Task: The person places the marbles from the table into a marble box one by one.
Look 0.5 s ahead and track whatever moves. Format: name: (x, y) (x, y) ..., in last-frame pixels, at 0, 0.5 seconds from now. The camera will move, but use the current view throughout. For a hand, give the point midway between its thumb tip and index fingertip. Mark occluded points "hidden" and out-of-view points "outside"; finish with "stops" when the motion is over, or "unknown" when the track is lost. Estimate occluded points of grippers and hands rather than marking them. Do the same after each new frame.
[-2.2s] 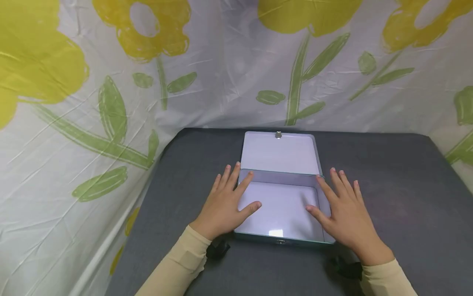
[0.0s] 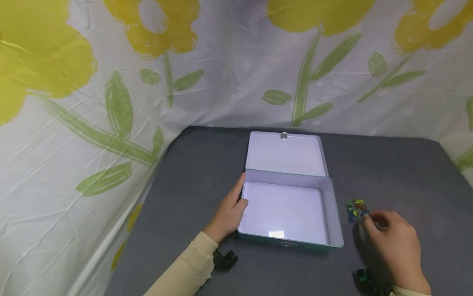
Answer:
green glass marble: (366, 215) (338, 185)
right hand: (362, 217) (333, 186)

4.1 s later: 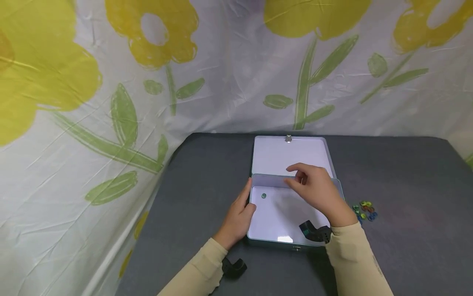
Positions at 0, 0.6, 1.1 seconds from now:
right hand: (282, 177) (329, 172) (375, 183)

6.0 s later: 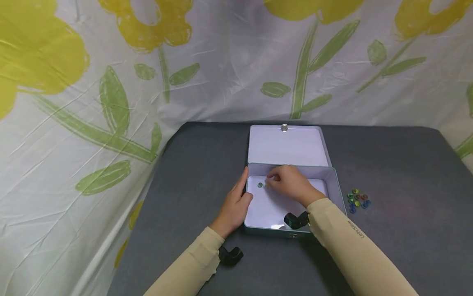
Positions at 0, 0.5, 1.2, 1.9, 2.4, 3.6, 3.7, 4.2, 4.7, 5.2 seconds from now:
yellow-green glass marble: (356, 192) (356, 192) (356, 192) (356, 192) (356, 192) (356, 192) (356, 192) (357, 190) (364, 181) (348, 167)
right hand: (263, 180) (265, 173) (274, 165) (301, 162) (342, 161) (355, 188) (354, 190) (354, 190) (359, 181) (343, 167)

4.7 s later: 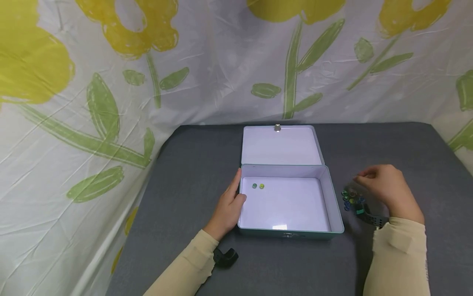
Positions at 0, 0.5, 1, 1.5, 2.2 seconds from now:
yellow-green glass marble: (356, 178) (338, 165) (316, 158) (293, 160) (271, 165)
right hand: (352, 179) (334, 164) (312, 160) (290, 161) (269, 167)

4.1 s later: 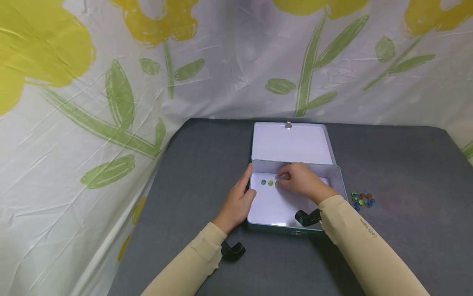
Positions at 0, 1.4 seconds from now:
right hand: (274, 180) (291, 160)

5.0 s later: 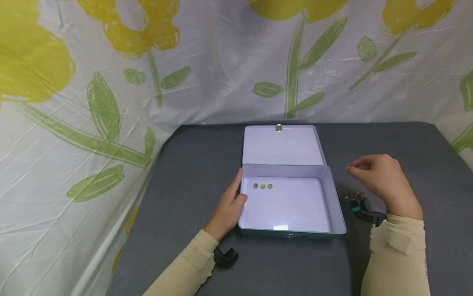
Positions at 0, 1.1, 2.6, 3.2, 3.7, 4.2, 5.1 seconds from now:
dark green glass marble: (347, 169) (319, 158) (278, 173) (276, 182) (275, 185) stops
right hand: (344, 169) (315, 160) (274, 175) (273, 183) stops

